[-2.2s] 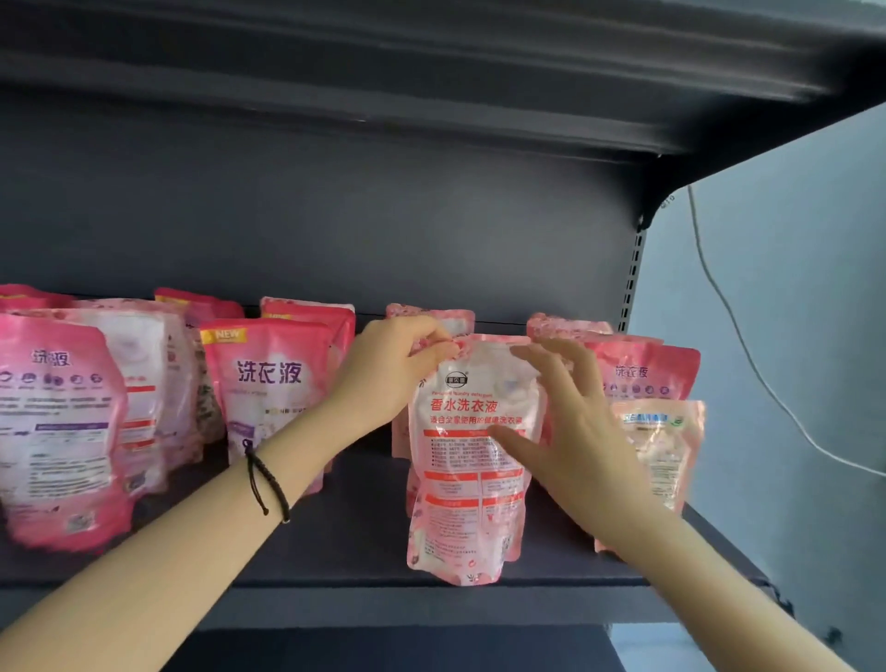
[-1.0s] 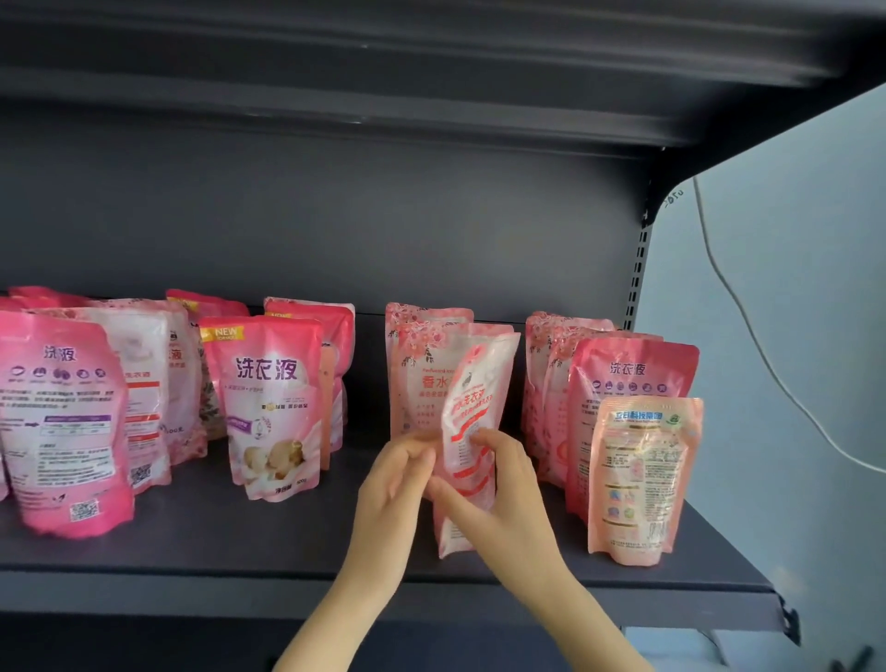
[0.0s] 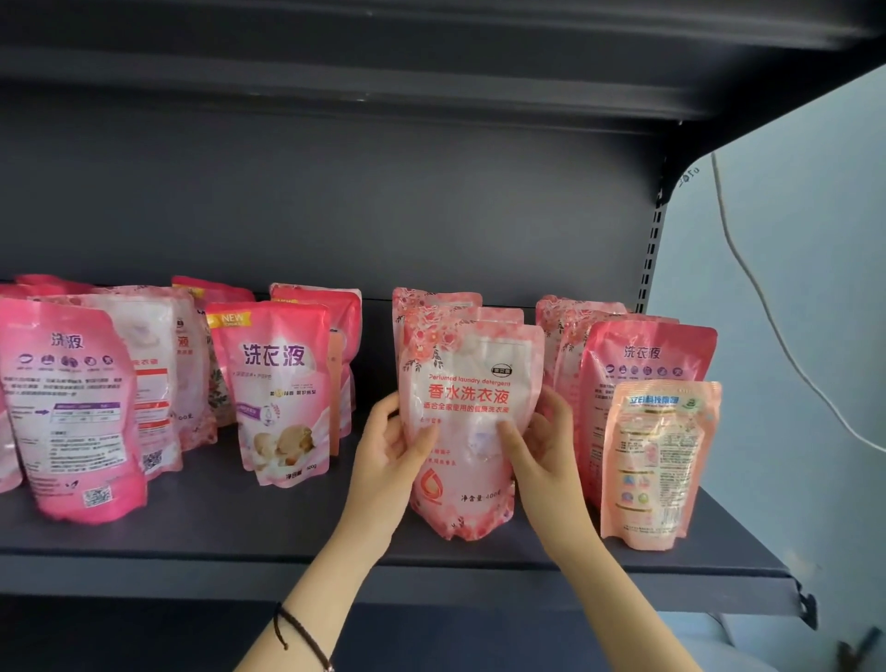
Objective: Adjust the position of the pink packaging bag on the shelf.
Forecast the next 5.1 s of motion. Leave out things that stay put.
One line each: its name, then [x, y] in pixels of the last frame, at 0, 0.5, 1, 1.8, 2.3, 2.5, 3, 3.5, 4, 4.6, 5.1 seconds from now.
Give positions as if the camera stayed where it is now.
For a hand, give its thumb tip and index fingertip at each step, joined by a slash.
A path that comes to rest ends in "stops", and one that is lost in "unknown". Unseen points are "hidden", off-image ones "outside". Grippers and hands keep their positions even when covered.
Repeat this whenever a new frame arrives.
pale pink floral detergent pouch: [468, 430] [471, 422] [461, 420] [498, 419] stops
small peach detergent pouch: hidden hidden hidden hidden [426, 342] [426, 342] [414, 254] [273, 214] [175, 302] [222, 433] [240, 447]
left hand: [442, 434]/[423, 392] [462, 474]/[413, 381] [447, 458]/[402, 370] [428, 313]/[431, 308] [422, 318]/[425, 314] [424, 333]/[425, 330] [388, 200]/[392, 203] [223, 122]/[237, 124] [115, 190]/[142, 209] [196, 416]/[198, 420] [142, 425]/[243, 435]
right hand: [499, 424]/[520, 387] [482, 479]/[506, 405] [483, 470]/[496, 400] [479, 322]/[479, 315] [459, 308]/[461, 313] [461, 329]/[466, 335] [445, 231]/[448, 238] [307, 155]/[299, 164] [220, 238]/[206, 244] [262, 379]/[272, 368] [245, 425]/[256, 413]

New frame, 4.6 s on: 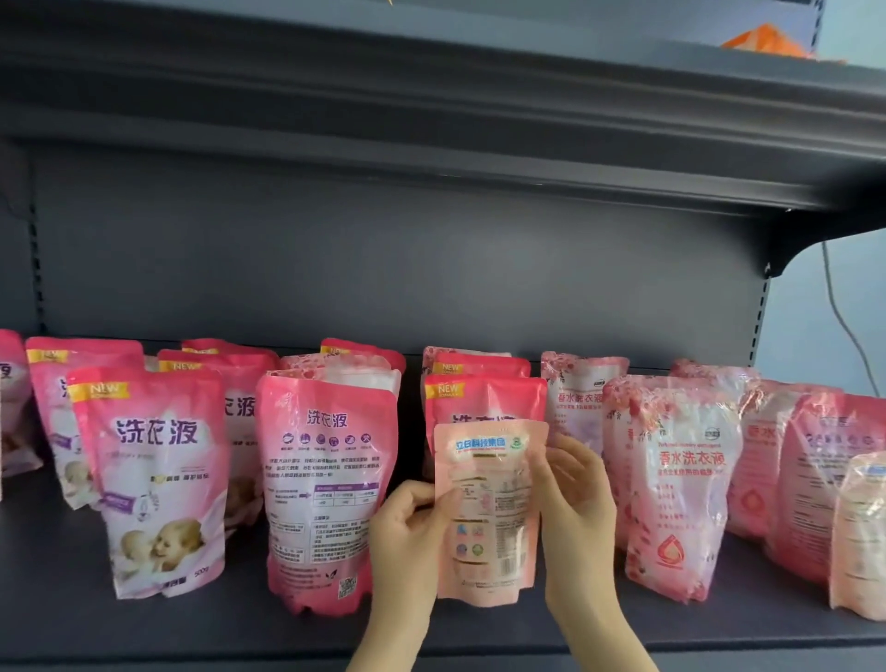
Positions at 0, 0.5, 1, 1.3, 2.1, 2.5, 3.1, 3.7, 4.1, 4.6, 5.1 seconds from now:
small peach detergent pouch: [487, 513] [530, 529] [547, 516] [535, 468] outside outside [38, 467] [46, 463] stops
bright pink baby-print detergent pouch: [156, 482] [156, 482] [156, 482] [156, 482] [156, 482] [156, 482] [156, 482] [156, 482] [114, 477] [81, 398] [433, 470]
left hand: [464, 495]/[459, 499] [475, 513]/[526, 516] [518, 506]/[508, 494] [505, 463]/[494, 460] outside outside outside [5, 368]/[34, 340] [123, 385]/[109, 392] [34, 219]/[51, 234] [352, 294]/[364, 308]
right hand: [535, 456]/[540, 445] [540, 506]/[528, 491] [583, 516]/[573, 515] [573, 461]/[563, 468] outside outside [66, 452]/[86, 448] [92, 350]/[97, 345] [195, 382]/[226, 389] [135, 217]/[119, 258] [468, 280]/[447, 320]

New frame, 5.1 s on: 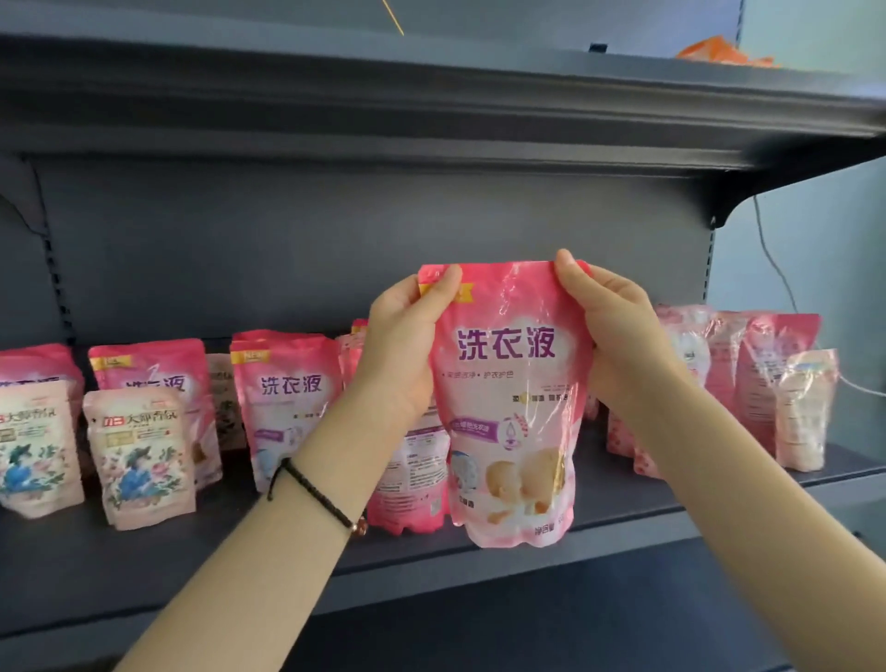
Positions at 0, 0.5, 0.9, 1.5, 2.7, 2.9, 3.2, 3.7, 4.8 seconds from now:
bright pink baby-print detergent pouch: [509, 402] [565, 414] [554, 416] [549, 417] [537, 411] [528, 414] stops
pale pink floral detergent pouch: [485, 315] [485, 315] [485, 315] [485, 315] [485, 315] [485, 315] [485, 315] [485, 315] [505, 221]
left hand: [461, 271]/[471, 281] [535, 328]/[539, 333] [530, 348]/[533, 349] [547, 411]/[522, 386] [526, 372]/[491, 331] [530, 318]/[533, 308] [527, 336]/[526, 336] [462, 308]/[467, 299] [480, 135]/[482, 144]
right hand: [550, 253]/[539, 282] [592, 321]/[583, 337] [583, 337]/[568, 353] [577, 428]/[604, 372] [562, 387]/[572, 357] [563, 329]/[552, 307] [561, 337]/[555, 339] [517, 293]/[504, 293] [524, 185]/[514, 180]

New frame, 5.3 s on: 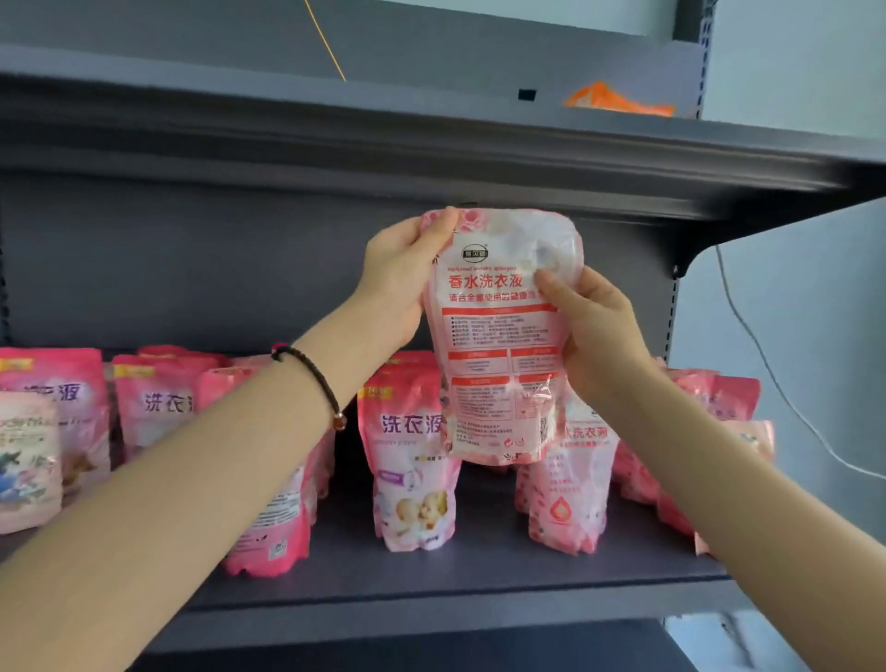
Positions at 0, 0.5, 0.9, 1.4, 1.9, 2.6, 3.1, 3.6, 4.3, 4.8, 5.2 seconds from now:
pale pink floral detergent pouch: [501, 335] [597, 469] [579, 477] [561, 461] [583, 469] [543, 461] [551, 460] [571, 439] stops
small peach detergent pouch: hidden hidden hidden hidden hidden hidden hidden hidden [416, 344] [374, 286] [340, 262]
left hand: [455, 218]/[468, 227] [576, 424]/[582, 423] [561, 428]/[567, 439] [532, 441]/[533, 436] [548, 446]/[589, 451] [563, 462]/[541, 454] [540, 401]/[526, 387] [441, 337]/[441, 336] [396, 318]/[394, 320] [369, 236]/[367, 241] [327, 212]/[325, 217]
right hand: [540, 272]/[527, 270] [633, 411]/[631, 426] [620, 422]/[610, 429] [605, 443]/[626, 426] [588, 458]/[596, 440] [602, 443]/[579, 459] [608, 387]/[609, 370] [471, 362]/[466, 362] [432, 301]/[430, 307] [378, 252]/[388, 256] [365, 231]/[362, 233]

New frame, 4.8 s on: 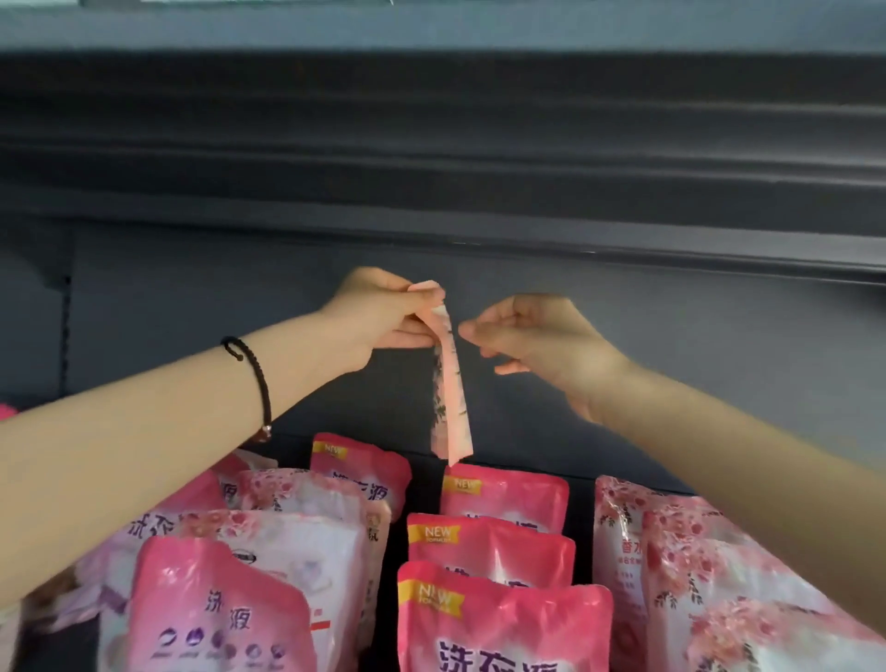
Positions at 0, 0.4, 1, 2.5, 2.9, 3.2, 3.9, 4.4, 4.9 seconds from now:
small peach detergent pouch: [446, 374] [397, 344] outside outside stops
bright pink baby-print detergent pouch: hidden hidden hidden [13, 472] outside outside outside outside outside
left hand: [444, 301]/[442, 305] [373, 268]/[374, 274] outside [16, 444]/[24, 430] outside outside outside/[13, 471] [7, 498]/[35, 520] outside
right hand: [455, 329]/[471, 333] [437, 296]/[430, 301] outside [79, 447]/[104, 438] [45, 297]/[26, 298] [36, 239]/[4, 239] [91, 476]/[54, 495] [108, 525]/[121, 515] [90, 560]/[55, 595]

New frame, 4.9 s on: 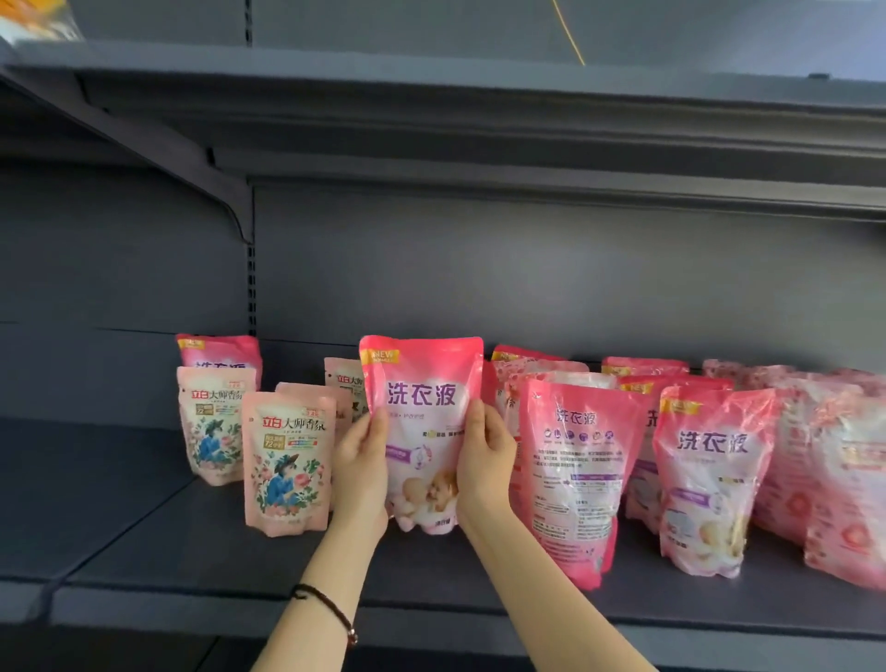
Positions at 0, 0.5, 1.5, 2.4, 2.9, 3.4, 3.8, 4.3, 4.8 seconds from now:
bright pink baby-print detergent pouch: [422, 432] [544, 402] [727, 476] [709, 469] [707, 469] [744, 459] stops
left hand: [385, 407]/[398, 403] [496, 359]/[525, 371] [681, 453]/[702, 462] [673, 445]/[680, 447] [673, 446]/[675, 455] [732, 411]/[718, 354] outside outside outside
right hand: [477, 400]/[453, 423] [619, 360]/[591, 411] [761, 458]/[752, 456] [749, 446]/[731, 462] [744, 446]/[755, 478] [812, 447]/[851, 480] outside outside outside

